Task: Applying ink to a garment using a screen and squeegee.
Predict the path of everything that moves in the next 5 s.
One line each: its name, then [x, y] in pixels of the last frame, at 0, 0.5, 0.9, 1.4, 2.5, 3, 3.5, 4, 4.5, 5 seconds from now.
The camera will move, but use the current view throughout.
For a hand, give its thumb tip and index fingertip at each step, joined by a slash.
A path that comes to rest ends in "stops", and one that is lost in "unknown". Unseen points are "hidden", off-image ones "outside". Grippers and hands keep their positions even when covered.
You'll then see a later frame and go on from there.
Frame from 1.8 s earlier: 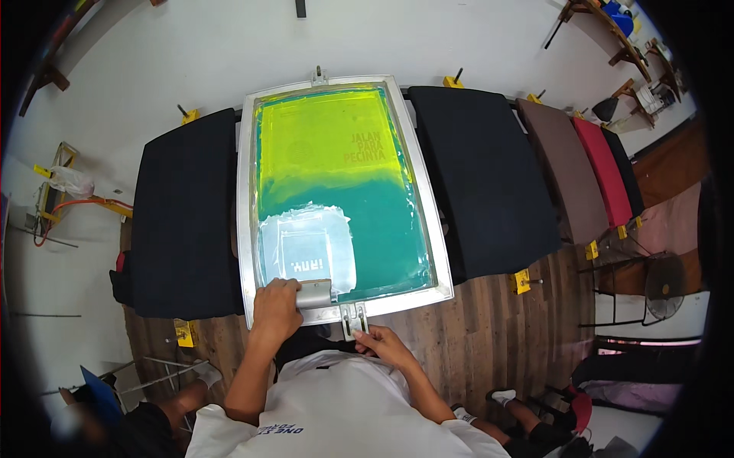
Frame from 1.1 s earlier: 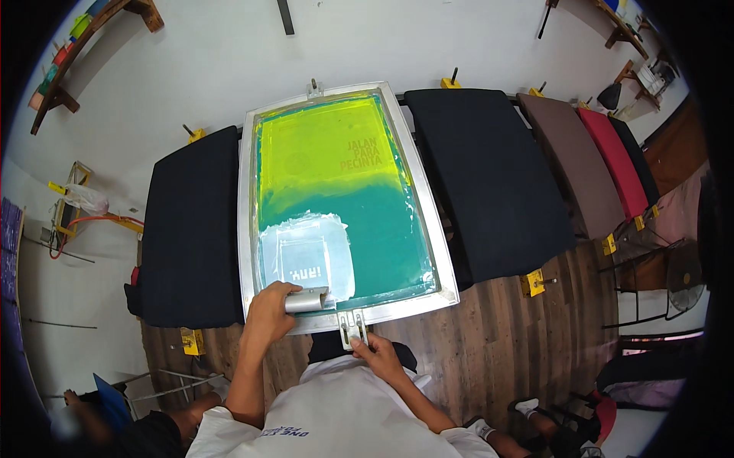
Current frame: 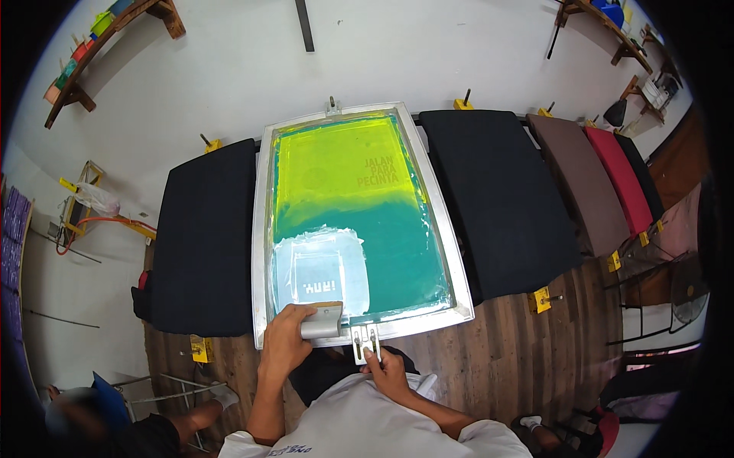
aluminium-handled squeegee: [314, 321] [318, 322] [316, 321] [315, 320] [318, 318] [319, 317] [320, 320] [327, 275] [333, 318] [318, 274]
left hand: [301, 337]/[313, 311] [304, 339]/[313, 314] [303, 338]/[314, 312] [301, 336]/[313, 311] [305, 333]/[316, 310] [304, 323]/[319, 305] [307, 326]/[318, 306] [312, 288]/[322, 272] [318, 334]/[331, 308] [300, 285]/[314, 269]
right hand: [367, 353]/[366, 360] [368, 350]/[364, 357] [366, 350]/[364, 357] [366, 350]/[363, 353] [366, 353]/[373, 354] [336, 326]/[328, 305] [342, 326]/[333, 312] [345, 284]/[337, 273] [353, 333]/[339, 306] [338, 278]/[327, 266]

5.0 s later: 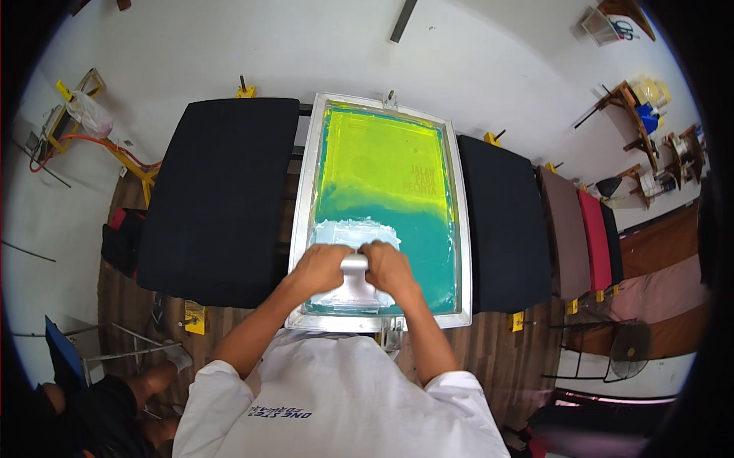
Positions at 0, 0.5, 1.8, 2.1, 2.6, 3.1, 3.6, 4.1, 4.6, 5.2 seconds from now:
aluminium-handled squeegee: [354, 263] [342, 275] [366, 291] [363, 311] [358, 257] [354, 310] [357, 256] [353, 287] [356, 309] [352, 288]
left hand: [337, 270]/[353, 258] [324, 290]/[340, 266] [349, 297]/[365, 279] [345, 318]/[359, 301] [341, 266]/[352, 250] [331, 323]/[349, 299] [343, 267]/[354, 251] [335, 300]/[350, 278] [335, 320]/[349, 297] [332, 299]/[349, 277]
right hand: [371, 270]/[362, 257] [359, 289]/[353, 269] [384, 300]/[377, 281] [381, 318]/[372, 301] [376, 265]/[368, 252] [371, 325]/[364, 297] [376, 267]/[367, 253] [370, 305]/[365, 279] [370, 322]/[366, 302] [366, 305]/[361, 278]

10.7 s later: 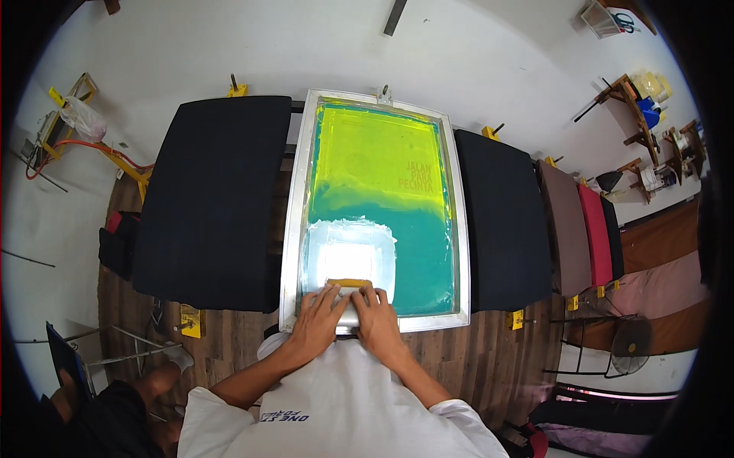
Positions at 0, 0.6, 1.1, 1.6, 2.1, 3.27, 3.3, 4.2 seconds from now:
aluminium-handled squeegee: [349, 302] [350, 315] [348, 311] [349, 315] [352, 271] [352, 264] [351, 270] [349, 304]
left hand: [329, 323]/[344, 297] [330, 330]/[345, 305] [326, 330]/[345, 304] [327, 333]/[344, 308] [334, 278]/[348, 262] [330, 273]/[345, 257] [329, 279]/[345, 262] [327, 319]/[345, 295]
right hand: [362, 323]/[355, 297] [366, 328]/[356, 302] [361, 325]/[353, 307] [362, 333]/[355, 309] [367, 280]/[358, 263] [364, 278]/[359, 259] [364, 284]/[359, 263] [364, 322]/[357, 296]

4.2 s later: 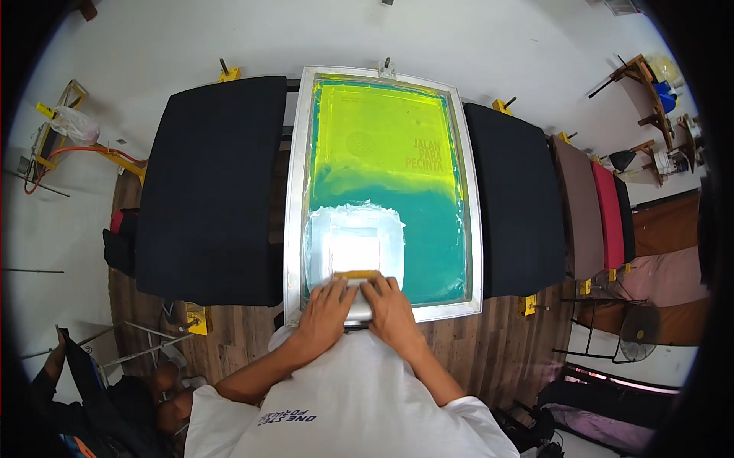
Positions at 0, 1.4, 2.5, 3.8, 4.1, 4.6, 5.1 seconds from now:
aluminium-handled squeegee: [358, 294] [351, 261] [361, 242] [358, 264] [353, 260] [358, 259] [365, 268]
left hand: [335, 310]/[353, 285] [335, 274]/[351, 261] [338, 245]/[359, 227] [337, 279]/[358, 254] [328, 278]/[349, 252] [344, 277]/[355, 255] [348, 277]/[361, 257]
right hand: [374, 312]/[366, 286] [370, 272]/[366, 260] [375, 254]/[368, 230] [380, 278]/[370, 257] [366, 273]/[360, 252] [378, 277]/[364, 253] [386, 284]/[372, 260]

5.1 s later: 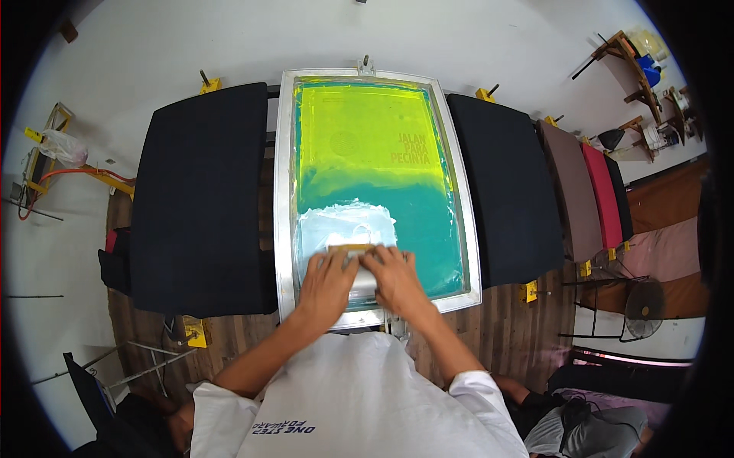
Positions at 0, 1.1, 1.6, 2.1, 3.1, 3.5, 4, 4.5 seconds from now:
aluminium-handled squeegee: [357, 268] [369, 293] [345, 237] [361, 274] [335, 245] [350, 298] [362, 263] [361, 265]
left hand: [340, 278]/[352, 257] [347, 297]/[360, 283] [322, 247]/[336, 231] [335, 285]/[350, 273] [314, 250]/[328, 234] [327, 306]/[341, 284] [340, 271]/[354, 253] [336, 275]/[349, 261]
right hand: [379, 283]/[363, 259] [388, 300]/[373, 280] [366, 246]/[355, 232] [379, 283]/[368, 271] [355, 253]/[342, 236] [369, 299]/[354, 284] [381, 272]/[367, 252] [382, 274]/[364, 257]

